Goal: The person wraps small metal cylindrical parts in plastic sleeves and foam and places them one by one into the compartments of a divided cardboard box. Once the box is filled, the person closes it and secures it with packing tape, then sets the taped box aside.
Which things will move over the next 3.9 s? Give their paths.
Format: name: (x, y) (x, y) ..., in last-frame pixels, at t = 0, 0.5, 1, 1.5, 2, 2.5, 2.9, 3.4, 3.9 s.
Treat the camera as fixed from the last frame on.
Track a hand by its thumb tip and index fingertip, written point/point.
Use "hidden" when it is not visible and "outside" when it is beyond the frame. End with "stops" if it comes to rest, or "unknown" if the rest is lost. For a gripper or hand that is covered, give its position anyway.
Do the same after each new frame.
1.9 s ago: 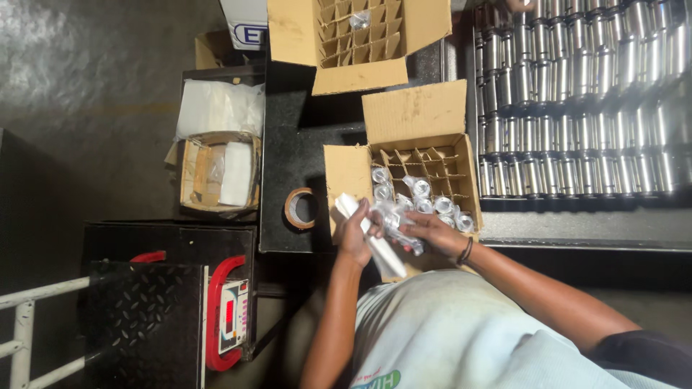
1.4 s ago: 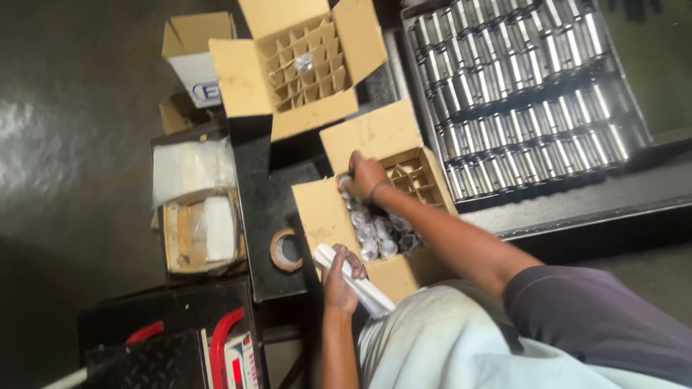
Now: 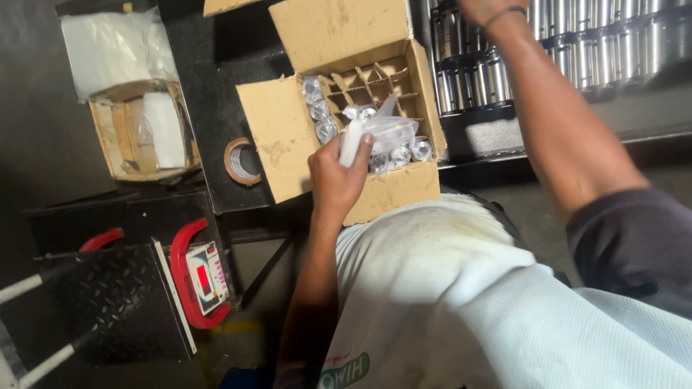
bundle of white plastic sleeves: (351, 144) (356, 144) (300, 190) (303, 208) (315, 200) (317, 187) (352, 143) (343, 155) (387, 164)
shiny metal cylinder: hidden (385, 126) (333, 142) (320, 105) (334, 101) stops
shiny metal cylinder: hidden hidden hidden hidden hidden hidden hidden (491, 81) (399, 155)
clear plastic sleeve: (387, 128) (362, 127) (328, 147) (320, 105) (334, 101) stops
clear plastic sleeve: hidden hidden hidden hidden hidden hidden (376, 159) (389, 155) (354, 148)
left hand: (368, 135)/(361, 141) (370, 139)/(376, 135) (282, 156)/(294, 167) (288, 174)/(296, 180) (313, 177)/(324, 171) (318, 167)/(324, 152) (370, 144)/(366, 144) (363, 153)/(358, 162) (384, 164)/(386, 154)

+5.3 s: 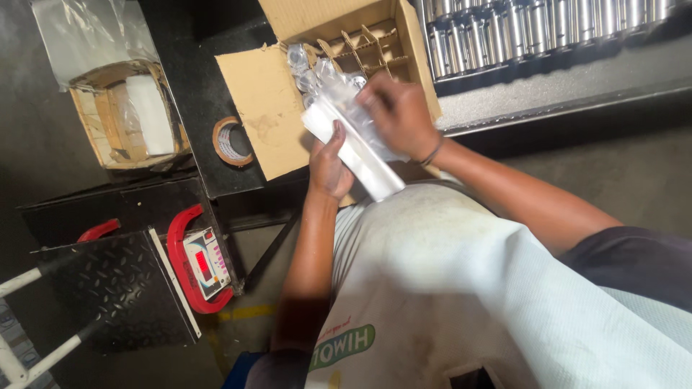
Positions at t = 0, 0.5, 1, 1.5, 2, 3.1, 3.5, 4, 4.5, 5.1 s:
bundle of white plastic sleeves: (353, 151) (349, 115) (347, 102) (316, 163) (312, 169) (343, 113) (335, 105) (309, 167) (309, 157) (346, 99)
shiny metal cylinder: hidden hidden (454, 86) (380, 139) (350, 63) stops
shiny metal cylinder: hidden hidden hidden hidden hidden outside (426, 81) (370, 86) (320, 42) (320, 42)
clear plastic sleeve: (355, 108) (380, 102) (379, 85) (367, 148) (344, 69) hidden hidden hidden hidden hidden
clear plastic sleeve: hidden hidden hidden hidden hidden (366, 97) (355, 69) (325, 84) hidden hidden
left hand: (334, 123)/(343, 110) (375, 116)/(366, 116) (366, 98)/(361, 101) (318, 123)/(325, 123) (307, 142)/(315, 135) (363, 109)/(355, 118) (359, 95)/(355, 98) (285, 126)/(299, 137) (310, 130)/(318, 119) (365, 104)/(358, 101)
right hand: (355, 110)/(362, 108) (439, 100)/(450, 62) (477, 76)/(464, 96) (380, 142)/(375, 123) (338, 64)/(347, 41) (441, 10)/(462, 3) (449, 75)/(452, 86) (355, 105)/(355, 79) (334, 100)/(337, 74) (397, 100)/(392, 59)

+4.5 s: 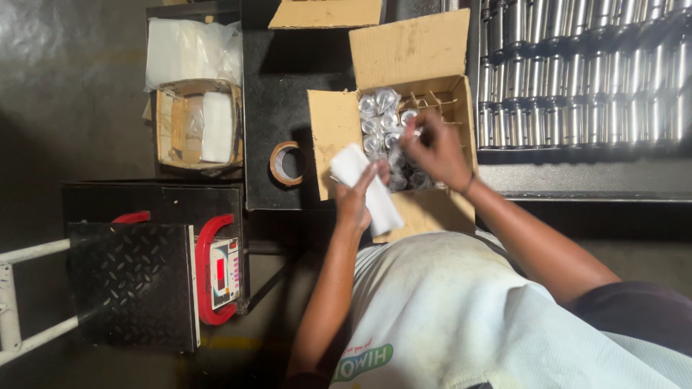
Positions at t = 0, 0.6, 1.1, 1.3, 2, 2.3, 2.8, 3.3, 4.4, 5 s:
bundle of white plastic sleeves: (365, 189) (414, 147) (407, 151) (410, 150) (399, 185) (377, 199) (368, 195) (382, 177) (453, 155) (392, 194)
shiny metal cylinder: hidden hidden (493, 95) (450, 152) (443, 147) (420, 116) (410, 94) hidden (411, 92) (411, 92)
shiny metal cylinder: hidden hidden hidden hidden hidden hidden hidden hidden (445, 139) (431, 91)
clear plastic sleeve: hidden (439, 147) (430, 130) (432, 123) (437, 160) (411, 106) hidden hidden hidden hidden
clear plastic sleeve: hidden hidden hidden hidden hidden hidden hidden (426, 169) (425, 132) (434, 91)
left hand: (374, 166)/(380, 159) (430, 154)/(423, 150) (425, 144)/(417, 152) (428, 143)/(427, 148) (414, 156)/(418, 157) (376, 158)/(380, 164) (368, 176)/(374, 167) (401, 151)/(403, 147) (453, 150)/(449, 148) (400, 163)/(400, 160)
right hand: (401, 145)/(408, 126) (459, 155)/(460, 123) (514, 98)/(509, 118) (480, 161)/(472, 151) (445, 140)/(437, 125) (420, 130)/(423, 111) (418, 90)/(417, 78) (446, 147)/(450, 145) (467, 151)/(463, 133) (431, 109)/(440, 68)

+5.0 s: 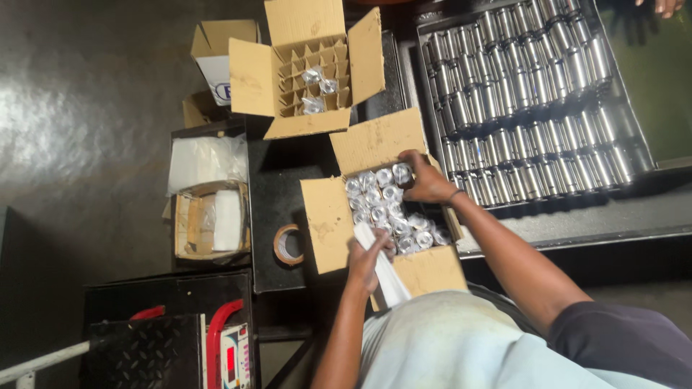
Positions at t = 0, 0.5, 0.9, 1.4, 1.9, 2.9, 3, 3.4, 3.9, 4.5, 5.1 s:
bundle of white plastic sleeves: (381, 265) (383, 242) (384, 217) (396, 213) (389, 255) (381, 248) (396, 247) (409, 223) (393, 219) (395, 215) (387, 245)
shiny metal cylinder: hidden hidden hidden (468, 164) (430, 254) (411, 190) (411, 190) (411, 190) hidden hidden hidden
shiny metal cylinder: hidden hidden hidden hidden hidden hidden hidden hidden (539, 135) (467, 171) (417, 234)
clear plastic sleeve: hidden (420, 218) (404, 207) (419, 201) (420, 248) hidden hidden hidden hidden hidden hidden
clear plastic sleeve: hidden hidden hidden hidden hidden hidden hidden (435, 248) (421, 210) (424, 210) (413, 234)
left hand: (383, 236)/(383, 233) (392, 213)/(396, 208) (402, 215)/(395, 217) (408, 207)/(397, 212) (389, 219)/(390, 226) (377, 227)/(382, 220) (379, 225)/(388, 216) (431, 215)/(424, 217) (408, 214)/(400, 220) (408, 208)/(400, 221) (386, 210)/(391, 209)
right hand: (403, 188)/(403, 155) (422, 205)/(424, 204) (459, 189)/(466, 159) (478, 166)/(480, 184) (424, 241)/(416, 237) (391, 221)/(402, 214) (400, 223)/(404, 219) (433, 227)/(425, 202) (518, 155)/(534, 144) (486, 170)/(480, 183) (419, 219)/(413, 210)

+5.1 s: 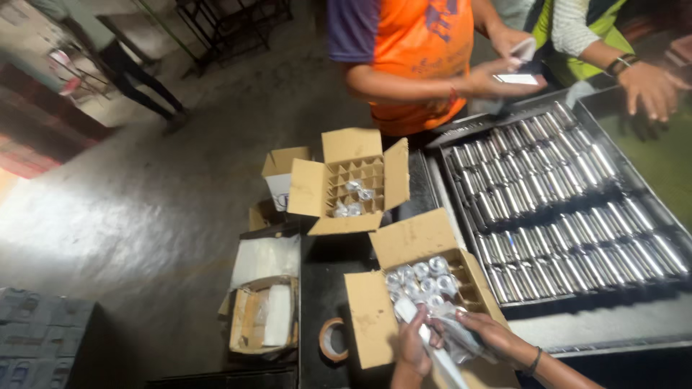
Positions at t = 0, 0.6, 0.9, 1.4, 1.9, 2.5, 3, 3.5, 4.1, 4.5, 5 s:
bundle of white plastic sleeves: (428, 344) (419, 358) (426, 360) (446, 347) (434, 317) (437, 311) (463, 325) (412, 352) (423, 364) (434, 340) (447, 307)
shiny metal cylinder: (460, 333) (446, 291) (454, 293) hidden hidden hidden hidden hidden hidden hidden hidden
shiny metal cylinder: hidden hidden hidden hidden hidden (567, 272) (475, 318) (473, 298) (461, 287) (472, 302) (472, 302)
clear plastic sleeve: (454, 333) (446, 291) (454, 293) hidden hidden hidden hidden hidden hidden hidden hidden
clear plastic sleeve: hidden hidden hidden (443, 315) (463, 315) (463, 308) (445, 306) (464, 293) hidden hidden hidden
left hand: (423, 306)/(429, 306) (410, 320)/(416, 327) (423, 325)/(425, 325) (424, 319)/(428, 310) (454, 316)/(449, 319) (451, 303)/(444, 316) (453, 314)/(455, 307) (406, 312)/(411, 319) (419, 328)/(422, 328) (419, 315)/(427, 308) (459, 310)/(458, 313)
right hand: (459, 316)/(453, 307) (453, 299)/(448, 291) (450, 302)/(454, 284) (443, 313)/(443, 310) (493, 310)/(497, 280) (556, 286)/(578, 287) (472, 323)/(469, 305) (471, 310)/(470, 293) (473, 303)/(462, 281) (442, 317)/(445, 312) (485, 317)/(479, 288)

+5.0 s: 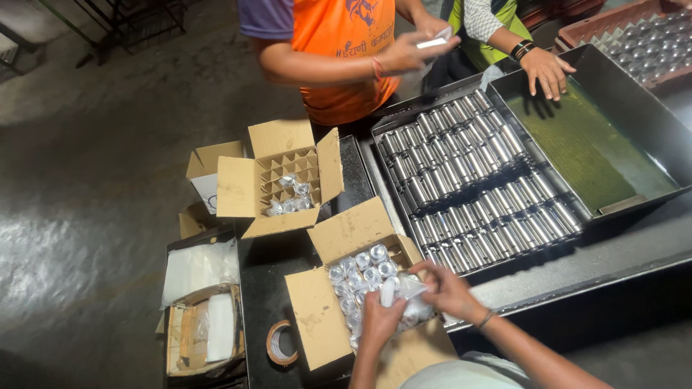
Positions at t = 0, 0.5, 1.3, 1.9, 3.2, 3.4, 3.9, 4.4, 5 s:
bundle of white plastic sleeves: (387, 294) (380, 296) (375, 345) (376, 356) (382, 300) (414, 304) (375, 346) (397, 331) (384, 305)
shiny metal cylinder: hidden (520, 231) (409, 330) (406, 266) stops
shiny metal cylinder: hidden hidden hidden hidden (450, 263) (423, 296) (412, 240) (394, 249) (394, 249)
clear plastic sleeve: (411, 294) (404, 289) (402, 331) hidden hidden hidden hidden hidden hidden
clear plastic sleeve: hidden hidden hidden hidden (410, 291) (394, 288) (405, 231) (394, 249) (394, 249)
clear plastic sleeve: hidden hidden hidden hidden hidden hidden hidden (388, 297) (405, 299)
left hand: (399, 296)/(398, 298) (393, 291)/(390, 297) (376, 312)/(380, 313) (373, 331)/(377, 327) (394, 292)/(390, 297) (412, 297)/(411, 295) (371, 310)/(374, 314) (378, 303)/(385, 295) (396, 306)/(389, 308)
right hand: (423, 297)/(416, 270) (504, 252)/(520, 241) (406, 325)/(398, 321) (407, 266)/(408, 263) (462, 258)/(463, 276) (432, 306)/(426, 291) (415, 257)/(422, 246) (399, 300)/(400, 299) (478, 277)/(494, 253)

